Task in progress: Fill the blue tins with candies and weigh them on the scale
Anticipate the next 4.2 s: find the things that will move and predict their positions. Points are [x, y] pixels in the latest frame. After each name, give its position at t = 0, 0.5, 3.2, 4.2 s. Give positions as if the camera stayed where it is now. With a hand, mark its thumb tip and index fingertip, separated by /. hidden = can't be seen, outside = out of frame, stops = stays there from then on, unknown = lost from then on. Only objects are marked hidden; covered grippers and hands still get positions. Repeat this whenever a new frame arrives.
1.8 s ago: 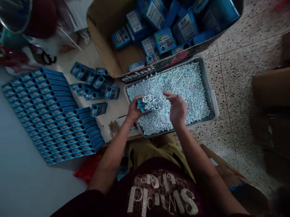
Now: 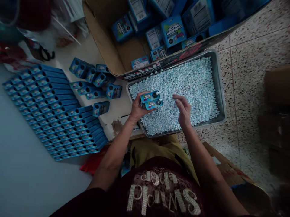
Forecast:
blue candy tin: [153, 105] [151, 104] [114, 107] [114, 107]
blue candy tin: [150, 96] [149, 93] [152, 102] [153, 105]
left hand: [156, 110]/[146, 94] [151, 97]/[147, 91] [148, 111]/[141, 101] [156, 107]/[154, 100]
right hand: [174, 101]/[171, 98] [162, 104]/[161, 98] [181, 94]/[181, 101] [163, 92]/[163, 102]

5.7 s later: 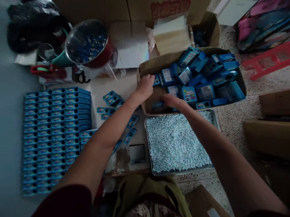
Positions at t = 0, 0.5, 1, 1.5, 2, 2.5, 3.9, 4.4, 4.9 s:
blue candy tin: [155, 80] [164, 81] [172, 142] [166, 150] [154, 183] [149, 165] [169, 140] [184, 152] [175, 147]
blue candy tin: [159, 106] [181, 102] [178, 133] [170, 141] [164, 177] [148, 152] [164, 131] [176, 139] [167, 135]
left hand: [156, 91]/[155, 80] [157, 92]/[160, 79] [164, 131]/[157, 114] [176, 150]/[157, 129] [158, 209]/[165, 164] [152, 169]/[144, 146] [169, 142]/[162, 121] [182, 155]/[175, 136] [171, 145]/[166, 133]
right hand: [164, 107]/[160, 102] [177, 107]/[181, 93] [183, 136]/[180, 135] [175, 147]/[174, 140] [167, 173]/[158, 173] unknown

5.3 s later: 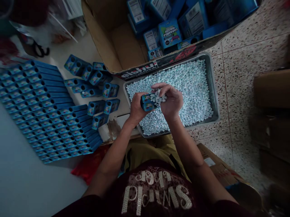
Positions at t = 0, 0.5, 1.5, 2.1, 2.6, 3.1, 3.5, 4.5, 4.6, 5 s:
blue candy tin: [149, 106] [142, 105] [150, 104] [152, 103] [139, 106] [144, 105] [152, 106] [134, 107] [144, 111] [151, 112]
blue candy tin: [148, 99] [142, 98] [151, 97] [151, 97] [141, 100] [144, 99] [154, 100] [140, 90] stops
left hand: [155, 107]/[146, 95] [144, 107]/[141, 98] [156, 107]/[153, 94] [155, 106]/[148, 92] [148, 111]/[137, 97] [146, 109]/[144, 97] [157, 112]/[151, 94] [145, 108]/[137, 102] [151, 112]/[143, 106] [157, 113]/[153, 106]

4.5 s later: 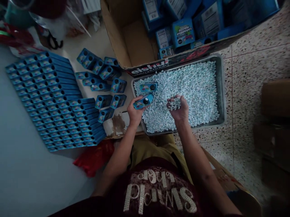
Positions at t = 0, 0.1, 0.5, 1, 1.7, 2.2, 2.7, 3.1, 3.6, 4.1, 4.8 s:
blue candy tin: [143, 102] [152, 106] [158, 108] [152, 105] [157, 107] [149, 109] [125, 105] [125, 103] stops
blue candy tin: [149, 87] [149, 87] [149, 87] [149, 87] [149, 87] [149, 87] [149, 87] [149, 87] [156, 99] [155, 100] [142, 104]
left hand: [152, 105]/[145, 99] [157, 109]/[150, 103] [163, 111]/[160, 104] [159, 107]/[156, 103] [158, 111]/[156, 105] [155, 114]/[148, 106] [130, 105]/[123, 103] [141, 97]/[137, 88] [158, 101]/[155, 95] [157, 102]/[156, 96] [146, 106]/[141, 101]
right hand: [180, 95]/[176, 98] [186, 95]/[179, 98] [190, 95]/[181, 100] [185, 95]/[184, 100] [181, 92]/[174, 100] [179, 103]/[180, 103] [173, 101]/[175, 101] [173, 96]/[175, 98] [181, 82]/[176, 92] [171, 90]/[161, 95] [150, 88]/[152, 84]

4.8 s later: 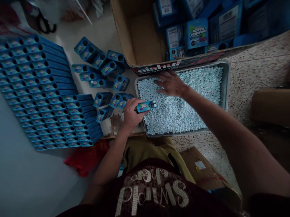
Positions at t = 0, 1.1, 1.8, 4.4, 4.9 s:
blue candy tin: [145, 107] [160, 107] [161, 103] hidden hidden
blue candy tin: [166, 7] [166, 7] [166, 7] [166, 7] [164, 17]
left hand: [150, 109]/[145, 103] [158, 108]/[159, 103] [167, 108]/[158, 99] [105, 96]/[80, 86] unknown
right hand: [155, 90]/[157, 85] [199, 91]/[193, 98] [180, 102]/[179, 100] unknown

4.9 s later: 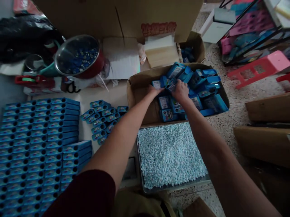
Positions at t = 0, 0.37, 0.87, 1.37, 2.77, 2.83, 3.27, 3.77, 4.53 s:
blue candy tin: [155, 85] [155, 84] [128, 120] hidden [154, 155] [150, 149] [149, 147] [134, 152] [144, 149]
blue candy tin: hidden [161, 94] [133, 133] [167, 139] stops
blue candy tin: hidden hidden [168, 148] hidden [151, 177] [148, 170] [151, 164] [138, 165] [150, 160]
right hand: [173, 91]/[175, 81] [167, 94]/[166, 92] [169, 152]/[170, 146] unknown

